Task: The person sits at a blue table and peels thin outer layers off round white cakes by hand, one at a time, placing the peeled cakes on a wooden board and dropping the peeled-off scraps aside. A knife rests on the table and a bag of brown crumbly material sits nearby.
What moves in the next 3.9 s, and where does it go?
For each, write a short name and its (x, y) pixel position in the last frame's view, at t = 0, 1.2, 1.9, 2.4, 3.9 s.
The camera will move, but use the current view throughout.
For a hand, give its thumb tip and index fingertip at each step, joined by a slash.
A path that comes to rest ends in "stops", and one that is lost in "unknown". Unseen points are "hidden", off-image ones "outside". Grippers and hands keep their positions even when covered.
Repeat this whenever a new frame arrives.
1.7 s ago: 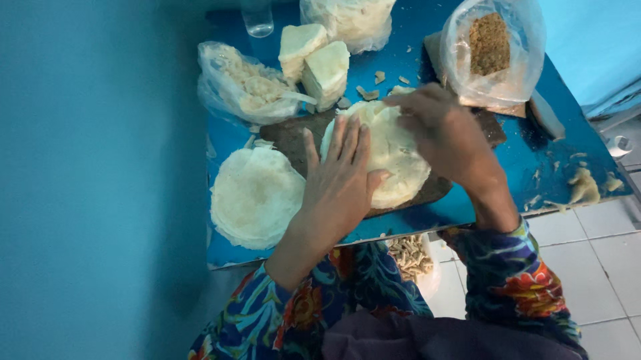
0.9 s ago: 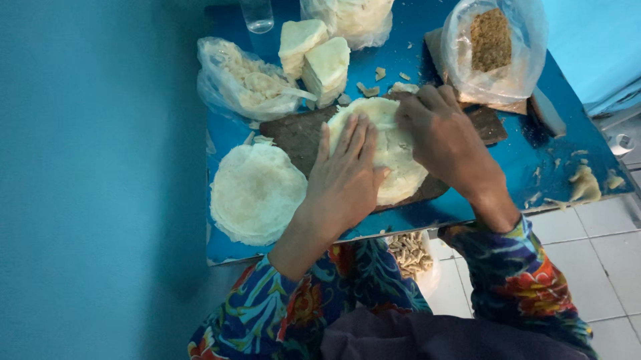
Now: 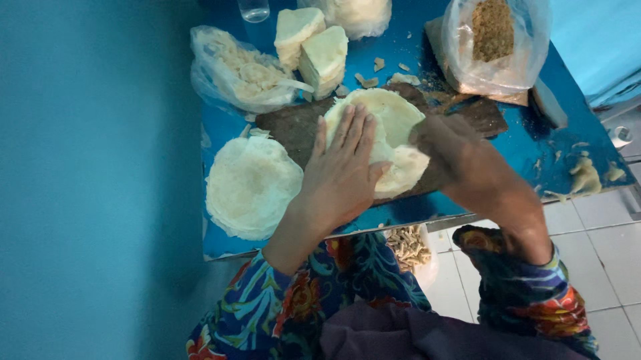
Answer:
torn thin white round wrapper: (253, 187) (260, 185) (171, 154) (357, 137) (373, 140)
left hand: (386, 164)/(368, 115) (243, 164)/(218, 146) (130, 121)/(152, 137) (337, 103)/(330, 113) (331, 187)/(344, 176)
right hand: (420, 159)/(418, 139) (331, 120)/(328, 113) (294, 115)/(282, 93) (376, 142)/(373, 116) (430, 187)/(404, 170)

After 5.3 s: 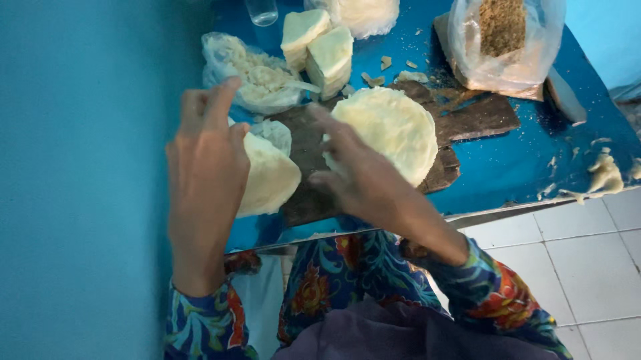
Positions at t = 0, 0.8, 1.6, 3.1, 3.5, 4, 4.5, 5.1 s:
thin cream round wrapper: (258, 175) (337, 161) (346, 164) (342, 200) (352, 215) (348, 212) (397, 179) (377, 137)
thin translucent white round wrapper: hidden hidden hidden hidden hidden hidden (283, 213) (290, 239)
left hand: (244, 121)/(239, 80) (333, 149)/(335, 140) (347, 166)/(350, 159) (309, 218)/(308, 201) (319, 222)/(306, 208) (323, 213)/(327, 204) (241, 239)/(236, 225) (281, 207)/(279, 186)
right hand: (312, 184)/(314, 104) (337, 204)/(339, 134) (379, 164)/(370, 160) (370, 164)/(369, 147) (357, 184)/(357, 182) (363, 210)/(366, 183) (425, 158)/(423, 146) (406, 95)/(391, 94)

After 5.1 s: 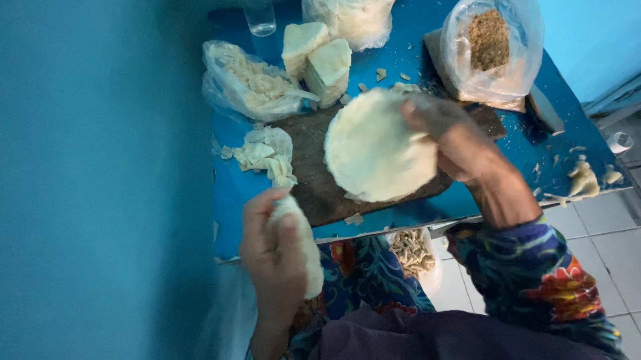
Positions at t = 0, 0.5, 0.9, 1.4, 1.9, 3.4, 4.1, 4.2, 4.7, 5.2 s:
thin translucent white round wrapper: (298, 245) (338, 230) (337, 230) (339, 239) (386, 186) (349, 236) (353, 215) (356, 217) (342, 198) (314, 192)
thin pale yellow round wrapper: hidden hidden hidden hidden hidden hidden hidden hidden (374, 188) (400, 167)
left hand: (289, 212)/(285, 191) (374, 210)/(362, 175) (368, 210)/(351, 181) (329, 188)/(344, 196) (350, 207)/(363, 195) (336, 216)/(343, 207) (342, 207)/(333, 187) (328, 198)/(327, 191) (297, 213)/(299, 197) (279, 211)/(292, 192)
right hand: (409, 104)/(391, 104) (394, 113)/(386, 99) (410, 124)/(407, 88) (379, 198)/(359, 163) (415, 155)/(412, 141) (374, 212)/(374, 168) (375, 204)/(366, 197) (381, 191)/(375, 186) (398, 160)/(393, 161) (459, 134)/(452, 128)

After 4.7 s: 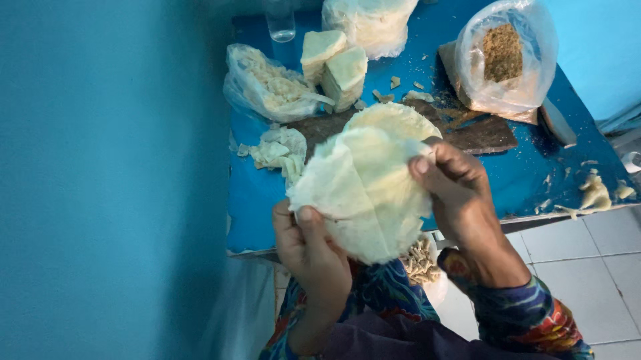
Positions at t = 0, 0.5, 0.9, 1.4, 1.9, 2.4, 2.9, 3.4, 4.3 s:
thin translucent white round wrapper: (356, 195) (328, 190) (288, 176) (399, 179) (429, 75) (400, 141) stops
thin pale yellow round wrapper: (386, 190) (412, 171) (560, 109) (495, 211) (504, 124) (459, 190) (470, 191) (508, 190) (425, 203)
left hand: (310, 210)/(312, 195) (292, 208)/(305, 190) (280, 168)/(285, 153) (423, 160)/(413, 145) (419, 39)/(418, 36) (372, 184)/(379, 170) (384, 203)/(377, 174) (389, 155)/(386, 115) (375, 184)/(399, 181)
right hand: (410, 163)/(405, 164) (472, 141)/(464, 135) (596, 120)/(586, 99) (453, 183)/(442, 170) (487, 76)/(480, 71) (461, 181)/(441, 165) (464, 169)/(456, 156) (484, 144)/(473, 138) (455, 168)/(445, 167)

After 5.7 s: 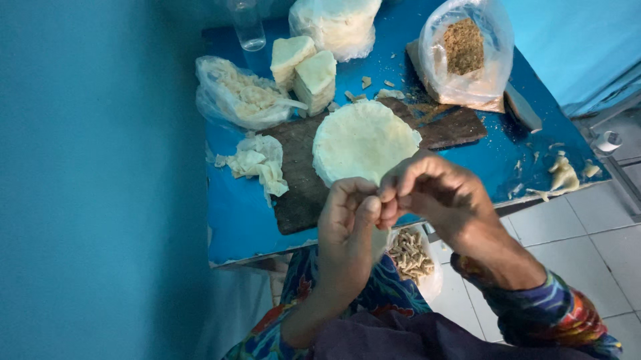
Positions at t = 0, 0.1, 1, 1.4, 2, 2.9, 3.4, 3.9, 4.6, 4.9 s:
thin pale yellow round wrapper: (379, 230) (379, 238) (372, 290) (356, 202) (366, 185) (387, 216) (352, 206) (373, 200) (371, 222) (367, 221)
left hand: (372, 198)/(376, 188) (372, 195)/(375, 187) (364, 269)/(359, 276) (349, 193)/(360, 205) (362, 195)/(348, 157) (373, 208)/(360, 169) (328, 184)/(333, 172) (347, 196)/(339, 186) (364, 206)/(358, 205) (343, 206)/(340, 205)
right hand: (406, 197)/(409, 188) (406, 195)/(408, 183) (400, 260)/(398, 253) (374, 233)/(387, 193) (377, 210)/(379, 169) (418, 179)/(394, 181) (392, 210)/(381, 198) (392, 210)/(386, 188) (380, 213)/(367, 194) (385, 211)/(378, 203)

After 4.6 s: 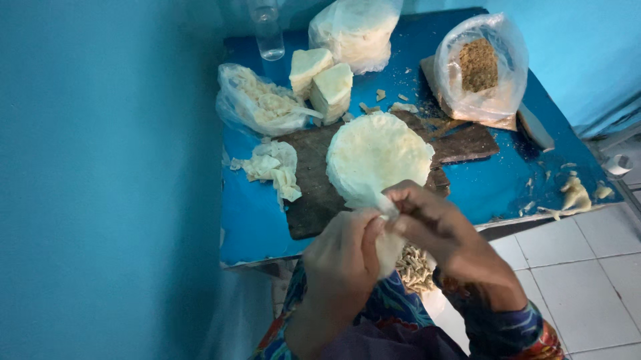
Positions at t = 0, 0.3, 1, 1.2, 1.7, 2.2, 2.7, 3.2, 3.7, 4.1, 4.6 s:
thin pale yellow round wrapper: (384, 235) (379, 234) (386, 238) (390, 237) (385, 240) (394, 238) (399, 236) (392, 238) (387, 238) stops
left hand: (378, 219)/(372, 217) (357, 217)/(354, 216) (374, 219)/(366, 220) (363, 217)/(356, 214) (377, 216)/(373, 217) (356, 222)/(356, 214) (386, 215)/(379, 209) (386, 219)/(373, 214) (378, 222)/(374, 217) (369, 226)/(364, 217) (365, 230)/(360, 222)
right hand: (392, 227)/(380, 207) (397, 225)/(390, 216) (399, 235)/(391, 211) (396, 217)/(389, 210) (408, 218)/(401, 215) (397, 211)/(396, 208) (406, 202)/(400, 210) (394, 220)/(399, 211) (388, 229)/(388, 216) (401, 220)/(400, 212) (415, 206)/(421, 201)

